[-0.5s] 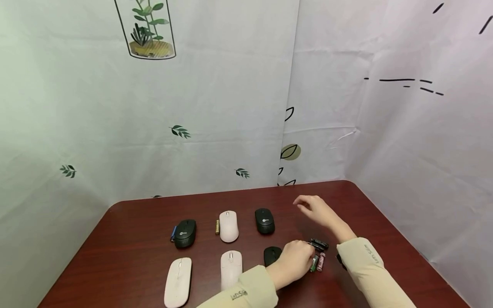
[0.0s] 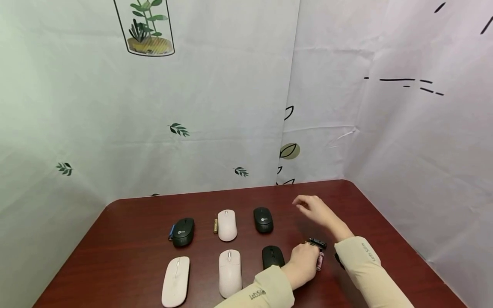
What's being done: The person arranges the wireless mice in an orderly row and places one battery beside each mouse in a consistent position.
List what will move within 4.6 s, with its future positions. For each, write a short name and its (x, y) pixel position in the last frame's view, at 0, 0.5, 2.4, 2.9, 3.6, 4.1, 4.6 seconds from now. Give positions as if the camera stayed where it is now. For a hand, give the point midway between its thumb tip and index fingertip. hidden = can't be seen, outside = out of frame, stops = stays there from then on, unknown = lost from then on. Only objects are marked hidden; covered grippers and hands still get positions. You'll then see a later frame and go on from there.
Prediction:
left hand: (314, 265) (312, 260) (246, 224) (247, 222) (245, 225) stops

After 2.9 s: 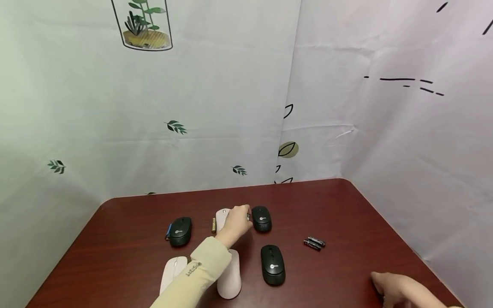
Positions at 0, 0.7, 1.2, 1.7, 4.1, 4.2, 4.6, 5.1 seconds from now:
left hand: (246, 221) (244, 224) (244, 223) (242, 223) (249, 215) (249, 215) (260, 210) (299, 244)
right hand: (381, 304) (305, 256) (290, 236) (258, 216) (255, 213) (256, 213) (279, 204) (302, 211)

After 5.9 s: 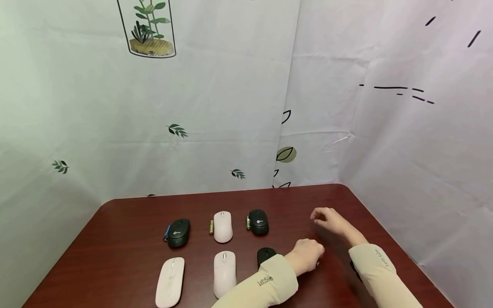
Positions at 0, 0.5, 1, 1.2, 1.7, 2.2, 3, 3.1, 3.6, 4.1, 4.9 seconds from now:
pink battery: hidden hidden hidden hidden (298, 256) (253, 256) (167, 266) (159, 266) (150, 268) (157, 269) (159, 269)
right hand: (311, 223) (307, 223) (303, 223) (299, 222) (279, 224) (247, 238) (178, 269) (172, 274) (164, 286) (165, 290) (169, 292)

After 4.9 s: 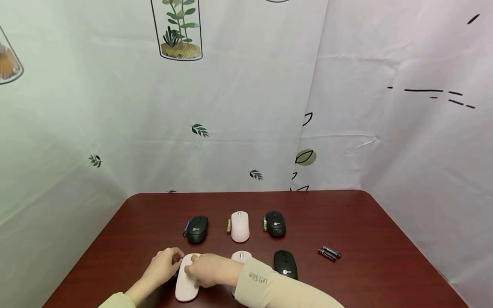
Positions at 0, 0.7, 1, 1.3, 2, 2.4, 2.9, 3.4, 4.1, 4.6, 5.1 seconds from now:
left hand: (176, 265) (173, 263) (172, 251) (185, 237) (233, 232) (257, 240) (293, 254) (322, 262) (332, 259) (333, 259) unknown
right hand: (188, 286) (184, 283) (193, 270) (209, 249) (261, 223) (285, 214) (305, 219) (324, 220) (329, 219) (324, 219) (322, 218)

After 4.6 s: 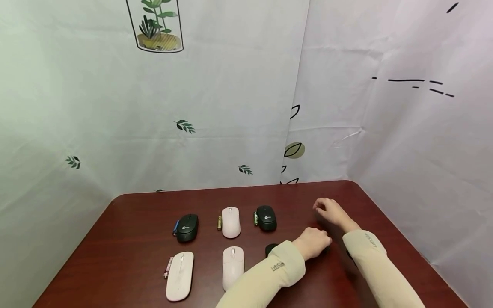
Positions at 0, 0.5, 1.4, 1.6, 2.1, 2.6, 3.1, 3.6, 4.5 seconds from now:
black battery: hidden hidden hidden hidden hidden (267, 210) (244, 216) (222, 227) (216, 252)
right hand: (314, 211) (311, 210) (311, 211) (309, 212) (296, 212) (281, 211) (263, 222) (245, 230) (225, 269)

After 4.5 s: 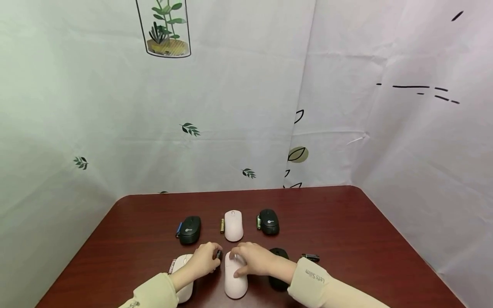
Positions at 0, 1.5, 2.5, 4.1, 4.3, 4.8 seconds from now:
black battery: (219, 255) (223, 269) stops
left hand: (216, 260) (219, 253) (274, 251) (310, 263) (310, 261) (300, 253)
right hand: (227, 272) (232, 268) (292, 215) (320, 209) (318, 210) (303, 210)

